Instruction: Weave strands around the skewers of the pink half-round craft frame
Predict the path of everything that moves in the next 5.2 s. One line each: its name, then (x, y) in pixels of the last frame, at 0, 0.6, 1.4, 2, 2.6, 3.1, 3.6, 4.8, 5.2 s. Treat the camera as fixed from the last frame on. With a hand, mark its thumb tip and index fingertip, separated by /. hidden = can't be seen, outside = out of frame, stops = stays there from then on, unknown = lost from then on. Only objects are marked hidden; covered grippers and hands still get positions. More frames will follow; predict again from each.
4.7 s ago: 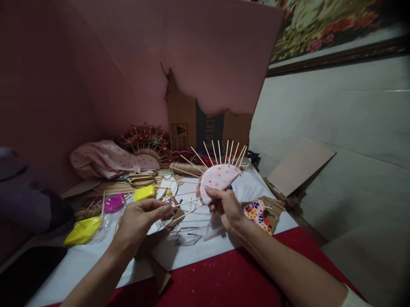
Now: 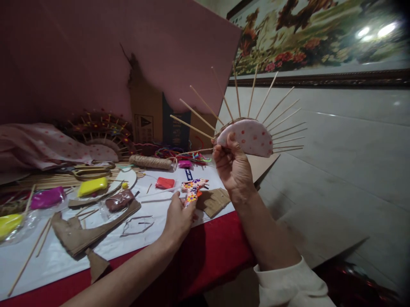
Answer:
pink half-round craft frame with skewers: (245, 138) (288, 126) (276, 139) (250, 136) (205, 146) (169, 164) (173, 176) stops
floral-patterned glue gun: (193, 188) (201, 189) (215, 196) (205, 199) (194, 202) (192, 186) stops
small brown cardboard mat: (213, 201) (213, 201) (228, 197) (217, 188) (207, 180) stops
left hand: (193, 198)/(184, 189) (193, 201)/(199, 197) (215, 210)/(213, 205) unknown
right hand: (229, 136)/(228, 139) (266, 122)/(263, 129) (254, 140)/(253, 144) (232, 132)/(229, 135) (190, 150)/(192, 152) (156, 171)/(156, 176) (162, 182)/(162, 189) (163, 184)/(164, 187) (164, 185)/(162, 190)

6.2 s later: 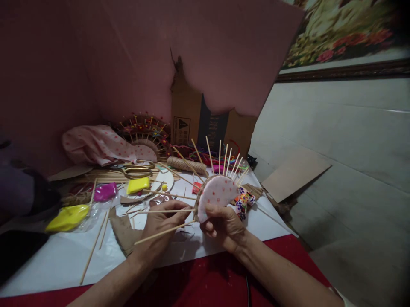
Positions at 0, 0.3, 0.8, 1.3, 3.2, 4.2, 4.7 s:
right hand: (206, 207)/(203, 211) (206, 201)/(202, 205) (207, 197)/(204, 200) (206, 197)/(204, 199) (206, 204)/(209, 209) (210, 206)/(211, 208) (209, 221)/(201, 218)

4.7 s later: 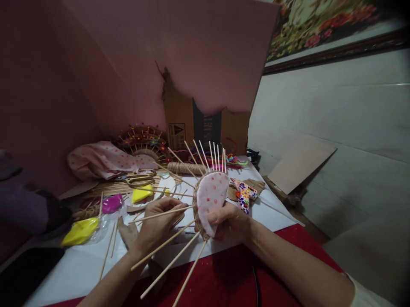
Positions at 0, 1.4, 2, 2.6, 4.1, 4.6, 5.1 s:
pink half-round craft frame with skewers: (211, 197) (211, 189) (227, 178) (221, 182) (211, 199) (210, 198) (210, 202)
left hand: (187, 204)/(184, 209) (191, 213)/(190, 220) (193, 220)/(196, 221) (198, 221)/(198, 215) (190, 211)/(191, 207) (190, 211)/(186, 213) (195, 215)/(192, 215)
right hand: (209, 219)/(202, 218) (201, 208)/(198, 210) (212, 188)/(213, 188) (207, 195)/(208, 195) (201, 220)/(196, 214) (201, 219)/(199, 213) (204, 218)/(197, 211)

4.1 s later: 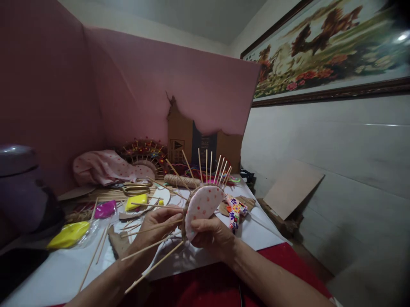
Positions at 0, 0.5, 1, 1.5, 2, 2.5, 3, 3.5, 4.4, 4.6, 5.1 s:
pink half-round craft frame with skewers: (202, 206) (202, 206) (202, 210) (199, 215) (205, 203) (205, 206) (202, 213) (201, 216) (199, 217) (200, 218) (205, 219)
left hand: (183, 216)/(184, 213) (182, 215)/(179, 218) (186, 219)/(184, 221) (181, 214)/(169, 227) (166, 202)/(162, 211) (158, 199)/(156, 199) (179, 209)/(176, 215) (178, 207)/(174, 214) (159, 203)/(158, 201) (157, 201)/(154, 202) (167, 203)/(162, 211)
right hand: (192, 225)/(188, 221) (192, 224)/(190, 220) (195, 223)/(189, 218) (197, 230)/(191, 227) (200, 218)/(195, 213) (204, 223)/(197, 217) (203, 234)/(190, 225) (202, 242)/(189, 233) (201, 240)/(196, 231) (203, 244)/(198, 233) (210, 245)/(197, 233)

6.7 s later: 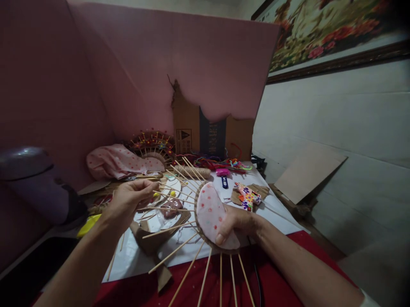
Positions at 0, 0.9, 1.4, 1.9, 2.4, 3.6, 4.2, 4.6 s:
pink half-round craft frame with skewers: (213, 215) (215, 226) (211, 216) (213, 206) (215, 203) (203, 184) (167, 194) (171, 199)
left hand: (161, 187)/(152, 196) (162, 189)/(153, 197) (197, 208)/(193, 213) (198, 212)/(199, 211) (198, 212)/(199, 215) (191, 190)/(191, 182) (171, 188)/(173, 183) (175, 196)/(177, 190)
right hand: (220, 244)/(206, 230) (232, 260)/(211, 241) (218, 247)/(204, 233) (210, 217)/(201, 210) (211, 211)/(204, 204) (196, 205)/(193, 195) (202, 204)/(193, 205) unknown

